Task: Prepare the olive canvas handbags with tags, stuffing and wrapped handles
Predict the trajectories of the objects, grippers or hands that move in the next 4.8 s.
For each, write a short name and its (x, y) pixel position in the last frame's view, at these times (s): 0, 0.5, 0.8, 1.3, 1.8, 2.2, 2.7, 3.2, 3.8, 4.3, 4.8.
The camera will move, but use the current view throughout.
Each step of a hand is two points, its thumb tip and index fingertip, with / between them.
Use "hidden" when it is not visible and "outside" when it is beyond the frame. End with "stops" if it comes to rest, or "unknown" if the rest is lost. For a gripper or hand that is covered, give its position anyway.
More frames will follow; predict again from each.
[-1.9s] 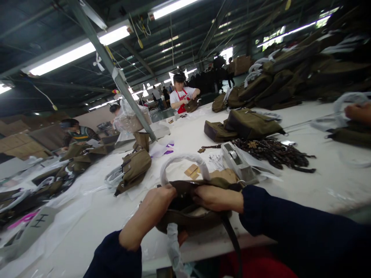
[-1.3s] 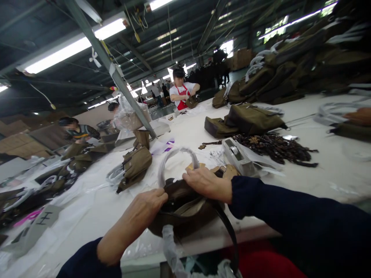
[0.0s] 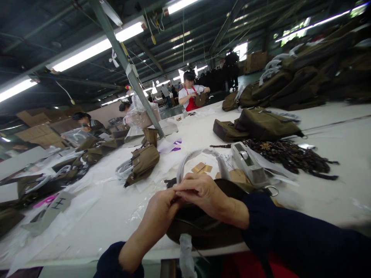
olive canvas handbag with wrapped handles: (209, 222) (207, 214) (209, 215) (213, 217) (209, 215) (206, 216) (197, 218) (199, 213) (197, 214) stops
coiled dark shoulder strap with metal clasps: (170, 183) (170, 183) (170, 183) (170, 183) (170, 183) (170, 183) (170, 183) (176, 186) (157, 186) (147, 202) (145, 204)
left hand: (182, 199)/(187, 204) (169, 200)/(167, 205) (175, 204)/(178, 209) unknown
right hand: (178, 193)/(175, 195) (186, 173)/(188, 179) (187, 184)/(189, 189) (187, 190)/(188, 193) (190, 181)/(191, 186) (182, 194)/(180, 195) (176, 201)/(182, 205) stops

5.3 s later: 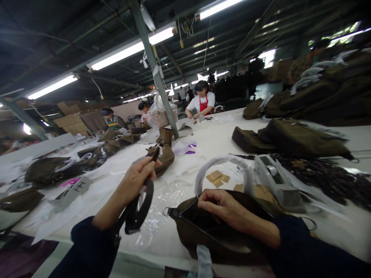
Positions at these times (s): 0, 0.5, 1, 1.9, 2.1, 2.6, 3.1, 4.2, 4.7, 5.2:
olive canvas handbag with wrapped handles: (223, 232) (232, 232) (236, 231) (232, 230) (233, 231) (233, 231) (232, 226) (237, 220) (230, 226) (230, 226)
coiled dark shoulder strap with metal clasps: (140, 201) (195, 195) (206, 206) (200, 206) (200, 206) (204, 208) (207, 211) (210, 211) stops
thin white tag string: (198, 198) (201, 193) (205, 188) (202, 191) (201, 191) (202, 192) (206, 196) hidden (209, 196) (208, 196)
left hand: (156, 166)/(161, 166) (182, 151)/(184, 145) (196, 188)/(198, 184) (196, 189)/(198, 185) (197, 190)/(198, 192) (200, 196)/(200, 200) (206, 195)/(213, 191) (209, 196)/(208, 202) (210, 196)/(211, 199) (209, 195)/(208, 199)
right hand: (200, 205)/(203, 210) (202, 204)/(204, 208) (203, 196)/(206, 200) (203, 197)/(204, 202) (202, 198)/(203, 203) (204, 196)/(206, 202) (206, 197)/(205, 201) (210, 193)/(214, 197) (211, 191)/(215, 195) (210, 194)/(210, 195)

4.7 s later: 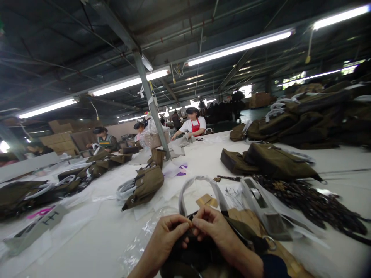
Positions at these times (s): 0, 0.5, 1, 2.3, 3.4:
olive canvas handbag with wrapped handles: (212, 255) (212, 255) (212, 255) (215, 260) outside
coiled dark shoulder strap with metal clasps: (192, 242) (192, 245) (192, 245) (208, 251) (215, 258)
left hand: (192, 224)/(194, 228) (191, 223)/(191, 228) (192, 222)/(191, 228) (198, 253)/(202, 243) (206, 253)/(209, 248)
right hand: (193, 219)/(198, 223) (192, 222)/(193, 224) (191, 221)/(193, 226) outside/(226, 272) outside

